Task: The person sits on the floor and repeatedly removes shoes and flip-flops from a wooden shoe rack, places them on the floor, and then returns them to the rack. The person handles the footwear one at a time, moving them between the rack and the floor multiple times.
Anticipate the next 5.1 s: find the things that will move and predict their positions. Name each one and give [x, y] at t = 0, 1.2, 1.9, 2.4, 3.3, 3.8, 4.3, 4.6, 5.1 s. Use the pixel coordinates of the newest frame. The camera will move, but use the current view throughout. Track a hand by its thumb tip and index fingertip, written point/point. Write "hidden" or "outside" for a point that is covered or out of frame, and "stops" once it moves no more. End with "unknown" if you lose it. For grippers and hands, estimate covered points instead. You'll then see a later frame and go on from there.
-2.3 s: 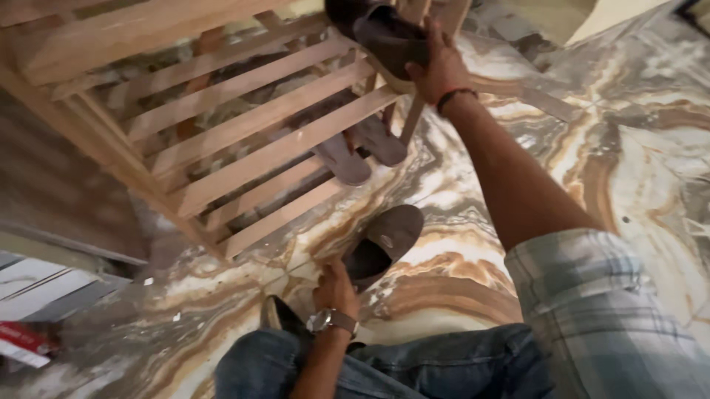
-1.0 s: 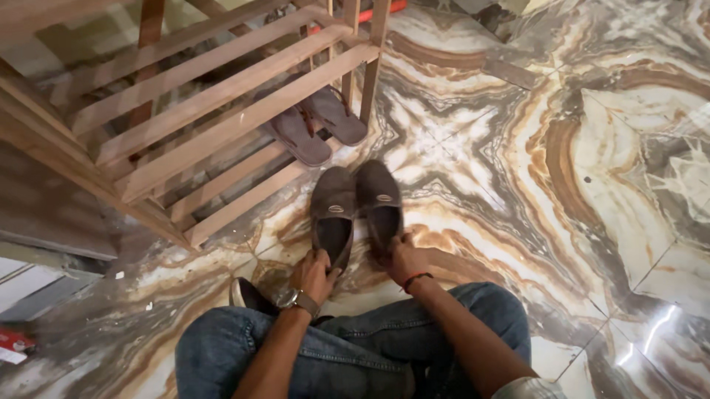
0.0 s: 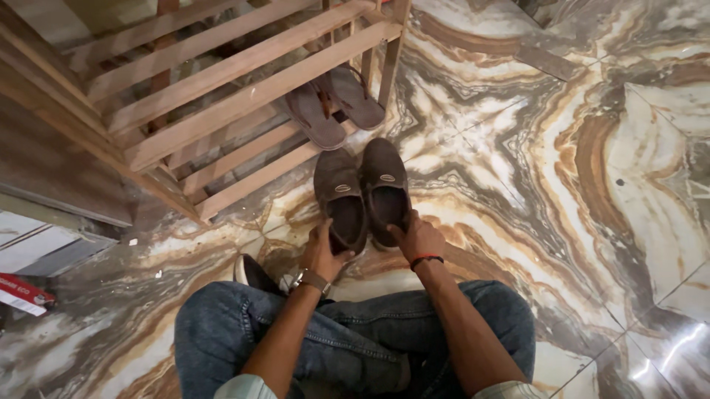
brown loafer: [341, 201] [343, 198] [302, 209] [202, 157] [193, 155] [197, 165] stops
brown loafer: [385, 192] [389, 189] [390, 191] [392, 189] [386, 187] [386, 188] [385, 188] [385, 187] [359, 208]
left hand: [354, 253]/[328, 218] [348, 240]/[325, 229] [300, 244]/[285, 244] [223, 183]/[205, 188] [246, 184]/[228, 179] [339, 284]/[333, 266] [337, 273]/[329, 258] [336, 273]/[327, 259] [339, 274]/[326, 241]
right hand: [390, 227]/[409, 221] [388, 234]/[411, 221] [390, 234]/[411, 223] [390, 233]/[410, 225] [386, 235]/[408, 219] [386, 240]/[412, 225] [383, 239]/[408, 228] [387, 234]/[406, 229] [361, 259]/[371, 248]

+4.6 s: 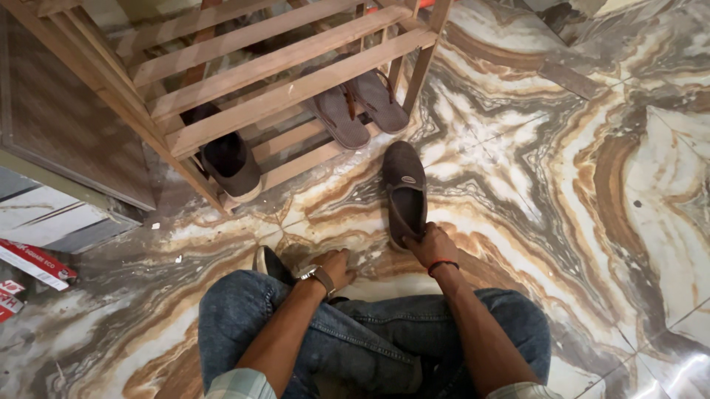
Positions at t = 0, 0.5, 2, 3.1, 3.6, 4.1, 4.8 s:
brown loafer: [405, 193] [380, 212] [290, 155] [268, 145] stops
left hand: [354, 274]/[345, 260] [356, 276]/[344, 243] [355, 277]/[348, 269] [354, 273]/[349, 264] [351, 271]/[342, 266] [353, 273]/[347, 264] [355, 273]/[351, 262]
right hand: [405, 239]/[424, 235] [380, 262]/[389, 252] [326, 190]/[332, 181] [389, 253]/[393, 250] [385, 257]/[387, 249] [388, 262]/[389, 255] [389, 263]/[388, 260]

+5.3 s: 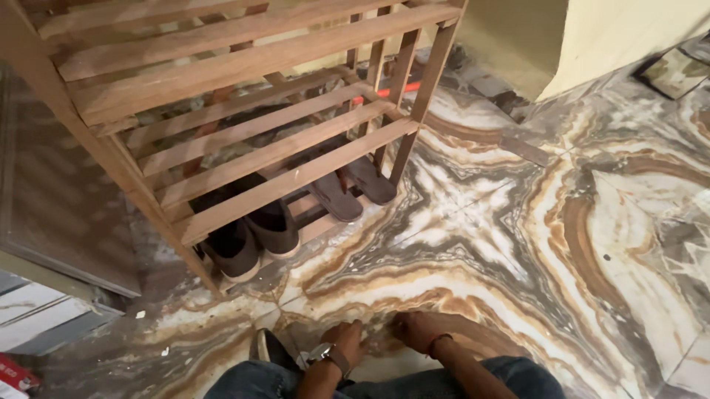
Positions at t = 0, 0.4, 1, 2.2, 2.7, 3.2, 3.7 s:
brown loafer: [270, 218] [270, 218] [270, 218] [270, 218] [270, 218] [270, 218] [284, 227]
gray-brown flip-flop: [332, 193] [332, 193] [332, 193] [366, 293] [367, 299] stops
left hand: [369, 345]/[358, 332] [371, 351]/[359, 344] [375, 346]/[365, 330] [362, 328]/[358, 323] [358, 354]/[352, 335] [328, 274]/[292, 243] [311, 262]/[297, 259]
right hand: [394, 331]/[394, 327] [399, 332]/[397, 328] [364, 267]/[370, 250] [377, 353]/[392, 338] [394, 341]/[394, 322] [389, 371]/[388, 332] [385, 354]/[399, 314]

